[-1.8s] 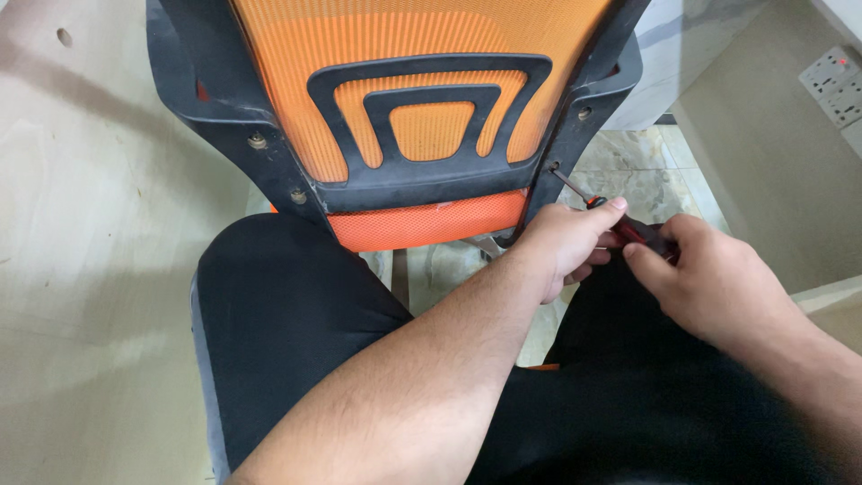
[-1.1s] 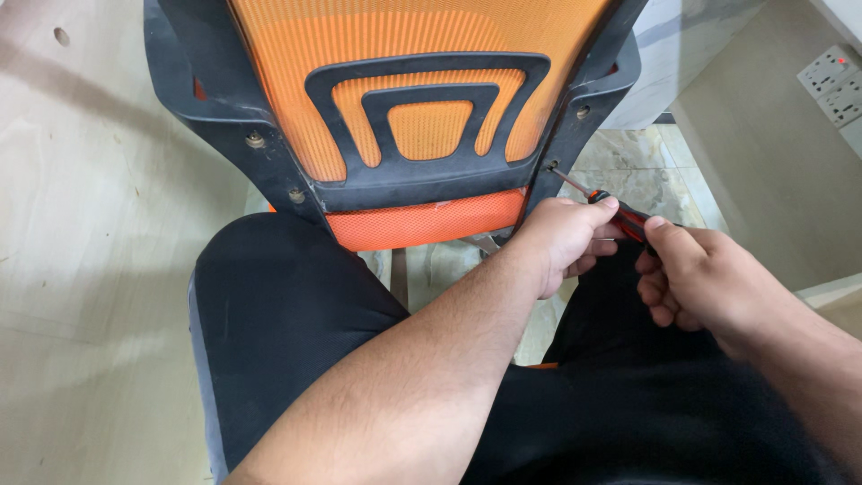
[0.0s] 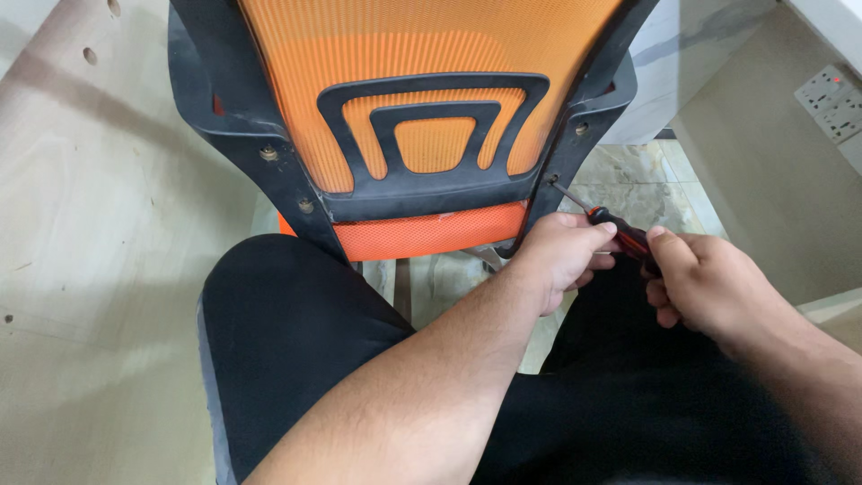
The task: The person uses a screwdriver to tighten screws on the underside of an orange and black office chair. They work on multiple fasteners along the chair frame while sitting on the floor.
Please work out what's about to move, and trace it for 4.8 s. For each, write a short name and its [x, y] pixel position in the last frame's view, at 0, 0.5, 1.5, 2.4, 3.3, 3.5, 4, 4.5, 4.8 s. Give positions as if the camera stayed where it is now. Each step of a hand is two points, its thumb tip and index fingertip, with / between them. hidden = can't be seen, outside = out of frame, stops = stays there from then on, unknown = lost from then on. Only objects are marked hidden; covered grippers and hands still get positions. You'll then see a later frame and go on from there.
left hand: [612, 227]/[619, 233] [617, 211]/[625, 229] [570, 230]/[556, 218] [567, 224]/[553, 230] [603, 216]/[608, 243] [610, 227]/[617, 240] [612, 225]/[617, 240] [609, 230]/[613, 237] [606, 228]/[606, 236]
right hand: [649, 228]/[648, 274] [626, 218]/[626, 269] [618, 259]/[644, 251] [627, 265]/[642, 243] [622, 277]/[654, 261] [634, 242]/[633, 269] [635, 246]/[640, 277] [644, 249]/[645, 280] [634, 284]/[667, 274]

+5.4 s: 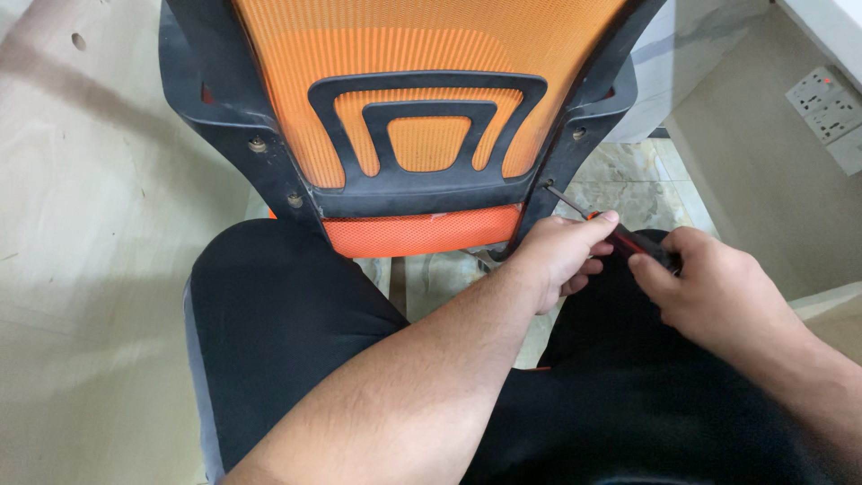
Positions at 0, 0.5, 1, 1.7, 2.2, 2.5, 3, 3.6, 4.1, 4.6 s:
left hand: [612, 220]/[609, 241] [610, 216]/[613, 236] [621, 213]/[615, 240] [622, 214]/[618, 225] [620, 221]/[619, 233] stops
right hand: [643, 268]/[671, 282] [636, 266]/[663, 284] [635, 274]/[668, 275] [641, 242]/[651, 293] [642, 244]/[640, 275] [634, 271]/[669, 266] [638, 275]/[670, 267] [646, 266]/[667, 261] [656, 249]/[672, 281] [640, 253]/[642, 272]

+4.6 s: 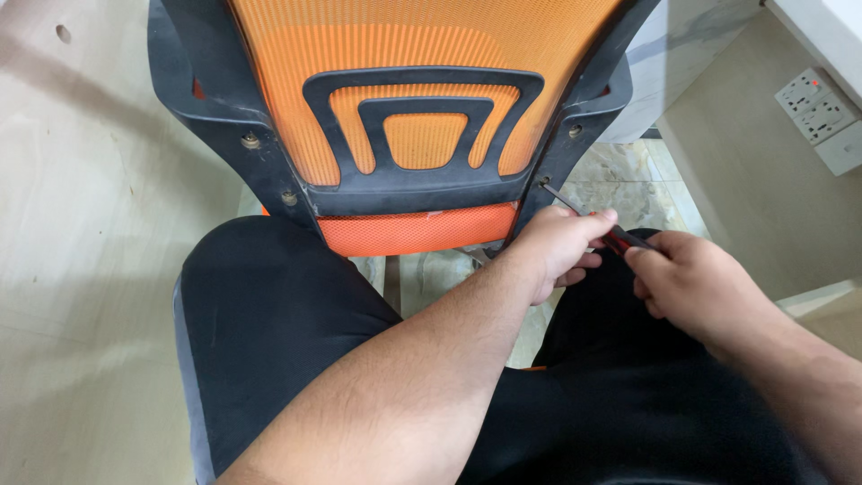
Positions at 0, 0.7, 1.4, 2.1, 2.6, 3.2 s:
red and black screwdriver: [609, 233] [634, 206] [633, 200] [623, 209] [622, 209] [630, 204]
left hand: [613, 217]/[604, 237] [647, 205]/[640, 203] [638, 194]/[629, 204] [637, 206]/[621, 203] [641, 209]/[624, 214] [636, 203]/[629, 213]
right hand: [631, 255]/[633, 273] [652, 244]/[662, 233] [648, 227]/[643, 245] [656, 235]/[636, 257] [639, 250]/[635, 261] [663, 237]/[648, 252]

